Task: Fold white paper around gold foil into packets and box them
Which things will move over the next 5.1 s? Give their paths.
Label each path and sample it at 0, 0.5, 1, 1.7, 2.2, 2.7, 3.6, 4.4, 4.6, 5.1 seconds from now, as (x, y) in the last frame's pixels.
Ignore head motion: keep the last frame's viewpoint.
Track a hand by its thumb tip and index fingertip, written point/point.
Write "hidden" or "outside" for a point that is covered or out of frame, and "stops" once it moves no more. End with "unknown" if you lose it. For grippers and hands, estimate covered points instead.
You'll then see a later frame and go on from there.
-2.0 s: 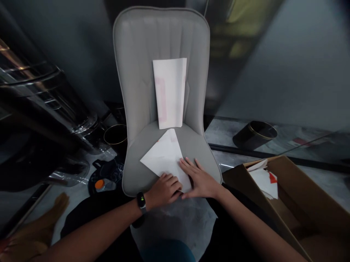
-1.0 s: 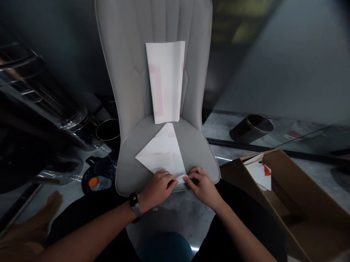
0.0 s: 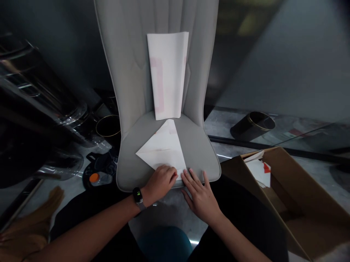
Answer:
left hand: (177, 174)/(176, 178) (176, 177)/(175, 179) (173, 180)/(171, 182) (175, 175)/(170, 181) (175, 175)/(172, 175) (175, 175)/(172, 174) (168, 188)/(175, 183) (182, 193)/(186, 181) (179, 193)/(183, 183) (172, 182)/(178, 179)
right hand: (185, 190)/(180, 174) (187, 190)/(183, 173) (190, 185)/(184, 174) (184, 171)/(185, 169) (185, 170)/(187, 171) (178, 197)/(179, 178) (185, 193)/(182, 178) (193, 184)/(185, 177) (192, 189)/(184, 176) (184, 197)/(179, 176)

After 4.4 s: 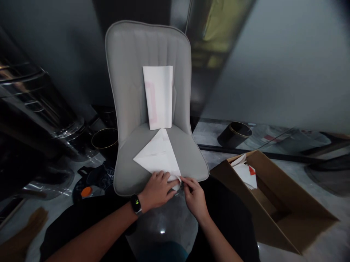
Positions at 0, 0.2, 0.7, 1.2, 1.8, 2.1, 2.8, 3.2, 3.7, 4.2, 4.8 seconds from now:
left hand: (176, 192)/(179, 181) (173, 191)/(177, 182) (167, 182)/(173, 180) (168, 182)/(176, 174) (169, 184)/(175, 182) (170, 180)/(172, 181) (168, 176)/(171, 178) (164, 180)/(174, 176) (166, 180)/(174, 176) (169, 191)/(174, 178) (169, 188)/(174, 176)
right hand: (186, 183)/(179, 178) (186, 188)/(178, 177) (179, 197)/(173, 176) (186, 196)/(178, 178) (180, 183)/(181, 173) (180, 182)/(175, 171) (178, 194)/(176, 178) (178, 199)/(175, 181) (182, 202)/(177, 181) (187, 192)/(174, 183) (179, 183)/(172, 181)

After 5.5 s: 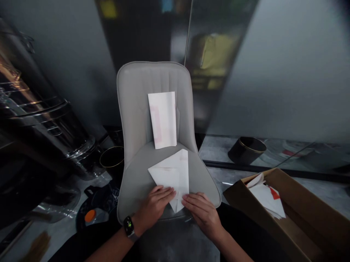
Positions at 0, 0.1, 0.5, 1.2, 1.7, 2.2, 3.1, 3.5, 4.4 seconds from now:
white paper packet with orange corner: (172, 175) (172, 176) (173, 172) (172, 171) (171, 170) (172, 178) (162, 188) (159, 187) (151, 187)
left hand: (164, 199)/(179, 195) (164, 200)/(178, 193) (174, 200)/(181, 193) (174, 197)/(179, 195) (179, 202)/(183, 192) (143, 156)/(142, 160) (137, 167)/(137, 161) (148, 180)/(150, 176) (141, 172)/(141, 166)
right hand: (190, 207)/(180, 202) (190, 205)/(180, 201) (189, 202)/(182, 201) (184, 199)/(179, 196) (184, 198)/(178, 197) (206, 171)/(197, 171) (185, 188)/(186, 169) (183, 198)/(179, 185) (166, 193)/(168, 193)

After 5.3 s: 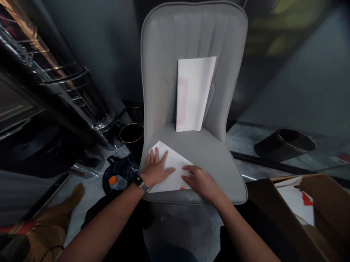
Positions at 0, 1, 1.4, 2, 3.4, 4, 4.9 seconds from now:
white paper packet with orange corner: (168, 169) (175, 163) (175, 163) (175, 163) (173, 160) (174, 162) (174, 164)
left hand: (175, 169)/(166, 152) (190, 195)/(193, 191) (194, 198)/(193, 194) (194, 199)/(194, 198) (186, 182)/(187, 184) (184, 200)/(186, 196) (191, 195)/(189, 197)
right hand: (184, 177)/(182, 170) (206, 196)/(196, 179) (211, 211)/(198, 194) (201, 198)/(197, 195) (196, 204)/(191, 186) (200, 206)/(192, 186) (211, 193)/(207, 184)

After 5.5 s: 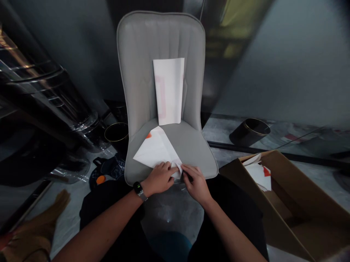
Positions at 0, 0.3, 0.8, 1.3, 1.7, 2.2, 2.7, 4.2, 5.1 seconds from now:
left hand: (173, 177)/(179, 170) (170, 172)/(176, 169) (172, 174)/(181, 168) (170, 172)/(176, 169) (170, 175)/(174, 169) (173, 184)/(174, 169) (172, 183)/(174, 168) (171, 187)/(177, 171) (170, 185)/(175, 171)
right hand: (185, 174)/(178, 166) (185, 177)/(176, 167) (187, 171)/(183, 163) (183, 175)/(176, 167) (179, 180)/(175, 167) (179, 180)/(174, 167) (178, 180)/(176, 167) (181, 185)/(177, 166) (186, 185)/(177, 175)

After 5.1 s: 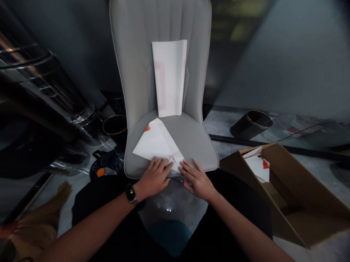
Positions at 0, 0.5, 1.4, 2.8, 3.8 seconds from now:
left hand: (169, 178)/(174, 164) (180, 180)/(183, 161) (174, 177)/(179, 160) (173, 177)/(179, 160) (172, 170)/(174, 157)
right hand: (186, 178)/(176, 168) (184, 180)/(176, 167) (179, 178)/(179, 160) (181, 183)/(174, 167) (177, 160)/(175, 151)

